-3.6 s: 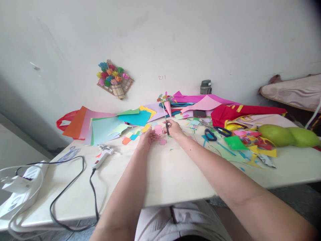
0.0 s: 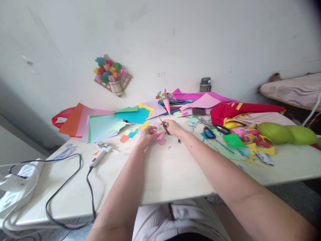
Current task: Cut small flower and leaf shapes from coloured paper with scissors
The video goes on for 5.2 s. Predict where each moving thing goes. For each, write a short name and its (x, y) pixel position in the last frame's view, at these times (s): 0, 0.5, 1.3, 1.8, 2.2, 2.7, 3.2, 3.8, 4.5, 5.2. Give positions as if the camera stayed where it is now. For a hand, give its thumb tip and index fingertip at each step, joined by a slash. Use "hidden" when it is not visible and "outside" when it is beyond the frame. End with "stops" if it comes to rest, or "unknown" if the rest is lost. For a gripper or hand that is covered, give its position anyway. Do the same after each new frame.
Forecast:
black-handled scissors: (164, 125) (165, 121) (159, 128) stops
small pink paper piece: (159, 133) (157, 129) (151, 127) (152, 127) (152, 127) (152, 127) (152, 128) (151, 128) (151, 128) (149, 125)
left hand: (162, 134)/(157, 129) (157, 128)/(157, 129) (152, 125)/(150, 127) (152, 125)/(151, 126) (152, 125)/(151, 126) (151, 126)/(151, 126) (151, 125)/(151, 126) (151, 125)/(150, 125) (150, 124)/(150, 127) (147, 124)/(146, 125)
right hand: (162, 132)/(159, 125) (162, 127)/(161, 121) (154, 130)/(156, 132) (154, 133)/(156, 134) (153, 133)/(158, 135) (154, 134)/(157, 135) (154, 135)/(158, 134) (154, 136)/(158, 134) (155, 134)/(160, 135) (155, 134)/(160, 136)

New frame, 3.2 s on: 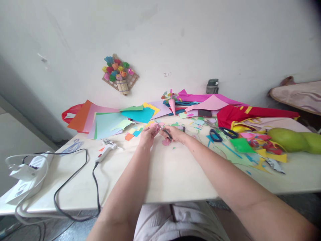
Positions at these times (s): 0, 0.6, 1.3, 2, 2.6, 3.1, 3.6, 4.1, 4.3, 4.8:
small pink paper piece: (156, 127) (156, 127) (156, 127) (154, 124) (149, 125) (151, 127) (152, 127) stops
left hand: (156, 125)/(155, 125) (156, 125)/(155, 125) (155, 124)/(155, 127) (152, 124)/(151, 125) (150, 125)/(150, 125) (149, 127)/(149, 126) (150, 127)/(150, 126) stops
right hand: (159, 135)/(163, 134) (158, 135)/(162, 134) (160, 134)/(165, 135) (159, 133)/(165, 136) (162, 137)/(167, 137) (164, 140)/(167, 140) stops

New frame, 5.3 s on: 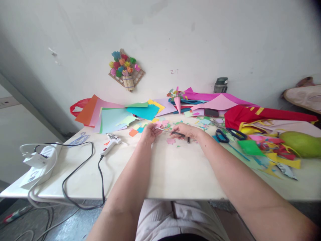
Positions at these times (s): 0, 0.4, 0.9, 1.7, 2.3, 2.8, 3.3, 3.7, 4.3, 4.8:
black-handled scissors: (171, 132) (171, 132) (171, 133) (171, 132) (171, 133) (171, 133) (173, 129) (171, 128) (171, 127) (174, 121)
small pink paper piece: (159, 126) (158, 126) (159, 127) (158, 126) (158, 126) (157, 125) (153, 123) (156, 122) (156, 122) (162, 126)
left hand: (156, 125)/(157, 123) (156, 125)/(157, 123) (156, 126)/(157, 124) (156, 125)/(157, 124) (156, 126)/(157, 124) (155, 124)/(155, 123) (154, 121)/(153, 121) (156, 122)/(154, 122) (159, 120)/(156, 123) (165, 123)/(161, 125)
right hand: (169, 138)/(171, 138) (168, 138)/(172, 138) (169, 138)/(172, 139) (169, 138)/(171, 138) (169, 138)/(171, 138) (169, 140)/(172, 140) (170, 134)/(176, 135) (168, 132)/(173, 134) (166, 128)/(170, 129) (167, 126)/(171, 122)

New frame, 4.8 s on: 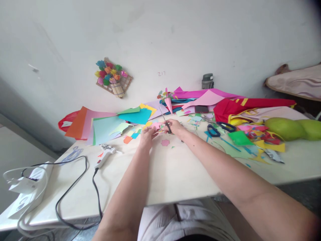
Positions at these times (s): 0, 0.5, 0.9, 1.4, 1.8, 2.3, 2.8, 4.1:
black-handled scissors: (166, 123) (167, 121) (165, 124) (166, 128) (165, 129) (165, 129) (164, 130) (166, 127)
left hand: (157, 126)/(154, 129) (160, 128)/(158, 129) (162, 131)/(157, 133) (157, 127)/(157, 129) (156, 127)/(155, 128) stops
right hand: (159, 129)/(163, 124) (164, 127)/(164, 122) (162, 130)/(161, 124) (162, 131)/(167, 133) (164, 133)/(168, 135) (163, 135)/(166, 135) (162, 135)/(165, 135) (163, 132)/(165, 131)

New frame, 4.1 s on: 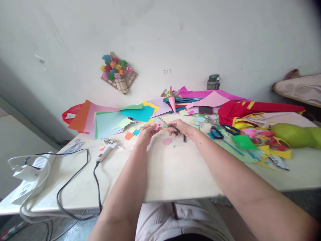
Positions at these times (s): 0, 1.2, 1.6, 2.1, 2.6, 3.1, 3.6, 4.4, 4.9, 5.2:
left hand: (157, 125)/(156, 126) (166, 131)/(162, 132) (164, 128)/(162, 131) (161, 125)/(160, 128) (160, 124)/(159, 128) (160, 125)/(159, 128) (161, 125)/(159, 128) (159, 125)/(157, 128) stops
right hand: (165, 130)/(168, 130) (166, 127)/(165, 122) (164, 125)/(166, 122) (163, 130)/(167, 132) stops

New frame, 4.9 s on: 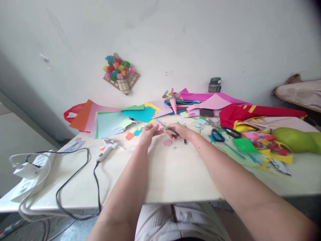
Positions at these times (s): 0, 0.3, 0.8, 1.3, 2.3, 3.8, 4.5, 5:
right hand: (163, 132)/(168, 134) (163, 132)/(168, 134) (161, 132)/(165, 134) (159, 132)/(162, 133) stops

